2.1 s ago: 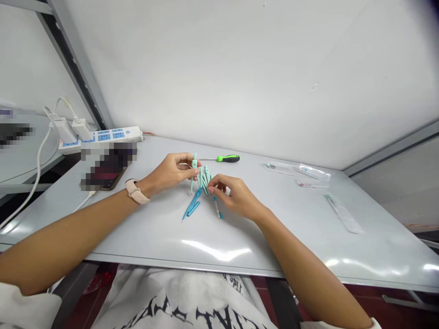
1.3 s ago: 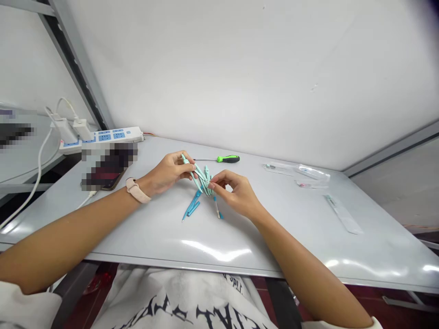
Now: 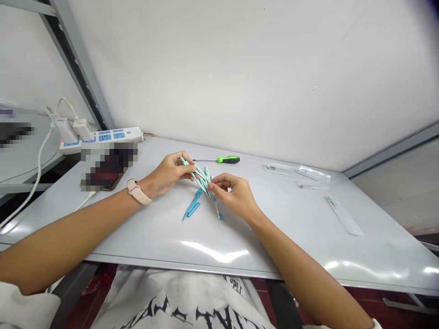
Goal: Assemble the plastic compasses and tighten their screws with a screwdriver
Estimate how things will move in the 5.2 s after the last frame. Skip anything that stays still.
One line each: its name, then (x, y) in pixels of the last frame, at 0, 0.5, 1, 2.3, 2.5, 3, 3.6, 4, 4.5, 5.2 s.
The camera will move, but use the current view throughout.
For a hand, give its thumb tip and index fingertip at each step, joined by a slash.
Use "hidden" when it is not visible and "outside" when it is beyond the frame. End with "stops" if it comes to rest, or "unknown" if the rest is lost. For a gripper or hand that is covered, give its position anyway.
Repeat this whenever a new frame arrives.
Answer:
right hand: (209, 185)/(210, 186) (210, 185)/(210, 186) (210, 185)/(210, 188) (212, 181)/(211, 195) (209, 186)/(209, 182) (211, 181)/(209, 189) (211, 183)/(212, 189) (213, 182)/(212, 190) (212, 182)/(209, 190) (212, 183)/(211, 195)

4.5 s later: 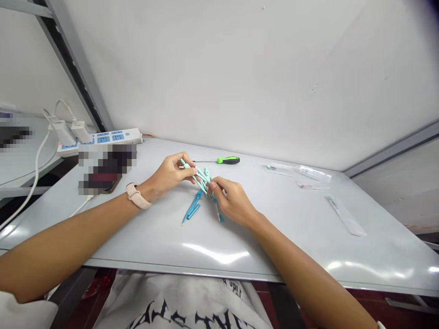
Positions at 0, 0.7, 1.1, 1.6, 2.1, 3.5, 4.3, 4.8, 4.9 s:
mint green plastic compass: (193, 175) (194, 176) (196, 173) (202, 168) (197, 167) (190, 187) (187, 186) stops
left hand: (203, 171)/(192, 169) (204, 173)/(193, 170) (203, 170)/(198, 167) (204, 173)/(203, 167) (203, 170)/(200, 167) (193, 183)/(188, 186) (195, 186)/(180, 189) (195, 183)/(178, 185) (196, 180)/(179, 186)
right hand: (211, 183)/(208, 192) (212, 185)/(211, 196) (213, 182)/(211, 195) (208, 184)/(208, 198) (212, 182)/(208, 193) (212, 185)/(221, 196) (211, 187)/(220, 198) (212, 187)/(221, 198) (213, 187)/(225, 198)

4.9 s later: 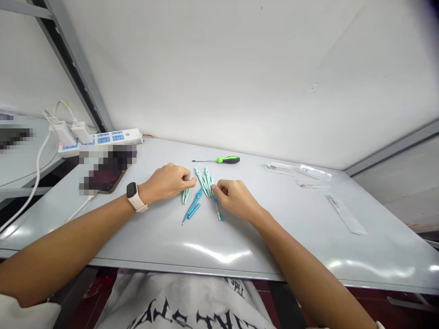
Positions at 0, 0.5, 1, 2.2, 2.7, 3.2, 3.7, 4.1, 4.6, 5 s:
blue plastic compass: (193, 206) (194, 206) (193, 203) (205, 180) stops
thin white pencil insert: (218, 212) (218, 212) (220, 211) (219, 187) (218, 180) (218, 179) hidden hidden hidden hidden
left hand: (197, 180)/(179, 185) (199, 201)/(185, 199) (202, 194)/(187, 196) (207, 187)/(210, 175) (209, 189)/(211, 186) stops
right hand: (214, 186)/(225, 198) (212, 198)/(225, 206) (215, 196)/(224, 202) (218, 172)/(223, 180) (221, 172)/(222, 170) (225, 170)/(227, 168) (214, 183)/(209, 184) (215, 185)/(210, 185) (213, 188)/(210, 186) (213, 188)/(208, 185)

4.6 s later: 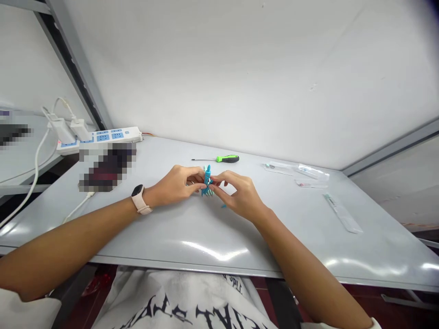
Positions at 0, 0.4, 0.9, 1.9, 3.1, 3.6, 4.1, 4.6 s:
blue plastic compass: (207, 179) (206, 178) (205, 179) (193, 171) stops
small blue tip cap: (224, 206) (224, 206) (220, 199) (214, 186) (211, 181) hidden hidden hidden
left hand: (207, 187)/(209, 185) (207, 186)/(207, 185) (207, 186)/(207, 184) (204, 170)/(195, 163) (205, 172)/(195, 166) stops
right hand: (212, 186)/(209, 184) (212, 187)/(207, 184) (216, 199)/(220, 204) (219, 189)/(213, 190) (208, 182)/(213, 183) (211, 177)/(210, 190) (206, 182)/(207, 185) (209, 181)/(210, 190)

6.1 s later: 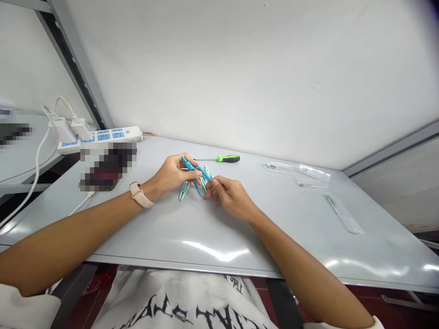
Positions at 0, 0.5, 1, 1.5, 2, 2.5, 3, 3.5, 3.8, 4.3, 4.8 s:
blue plastic compass: (195, 172) (196, 172) (196, 172) (196, 172) (195, 172) (195, 172) (196, 172) (195, 172) (195, 173) (204, 170) (204, 176)
left hand: (207, 174)/(198, 168) (208, 174)/(198, 168) (208, 174)/(198, 168) (206, 174)/(198, 168) (205, 174)/(198, 168) (206, 174)/(199, 168) (206, 175)/(198, 168) (207, 175)/(198, 169) (209, 176)/(198, 170) (210, 178)/(209, 173) (211, 185)/(207, 187)
right hand: (212, 180)/(208, 192) (212, 181)/(208, 192) (212, 181)/(211, 191) (212, 182)/(211, 192) (212, 182)/(212, 191) (212, 182)/(210, 195) (212, 182)/(210, 192) (212, 182)/(211, 193) (209, 183)/(209, 187) (214, 177)/(215, 185) (208, 183)/(211, 198)

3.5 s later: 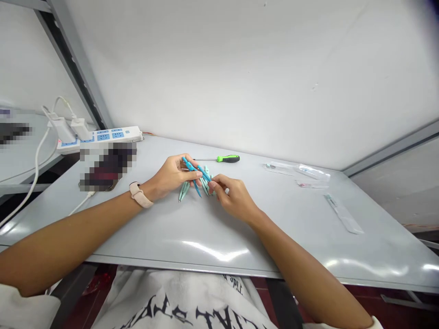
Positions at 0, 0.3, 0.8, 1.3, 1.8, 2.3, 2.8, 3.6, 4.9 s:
blue plastic compass: (195, 172) (195, 173) (204, 170) (204, 176) (202, 198) (200, 192) (200, 192) (201, 189) (198, 170)
left hand: (207, 175)/(198, 169) (209, 176)/(198, 170) (210, 178)/(209, 173) (211, 185)/(207, 187) (208, 192)/(197, 200) (188, 157)/(185, 165) (197, 166)/(192, 175) (202, 176)/(198, 185) (209, 165)/(203, 172)
right hand: (212, 182)/(211, 193) (209, 183)/(209, 187) (214, 177)/(215, 185) (208, 183)/(211, 198) (205, 195)/(217, 207) (228, 170)/(241, 186) (209, 183)/(223, 195) (204, 199)/(212, 202) (209, 184)/(211, 196)

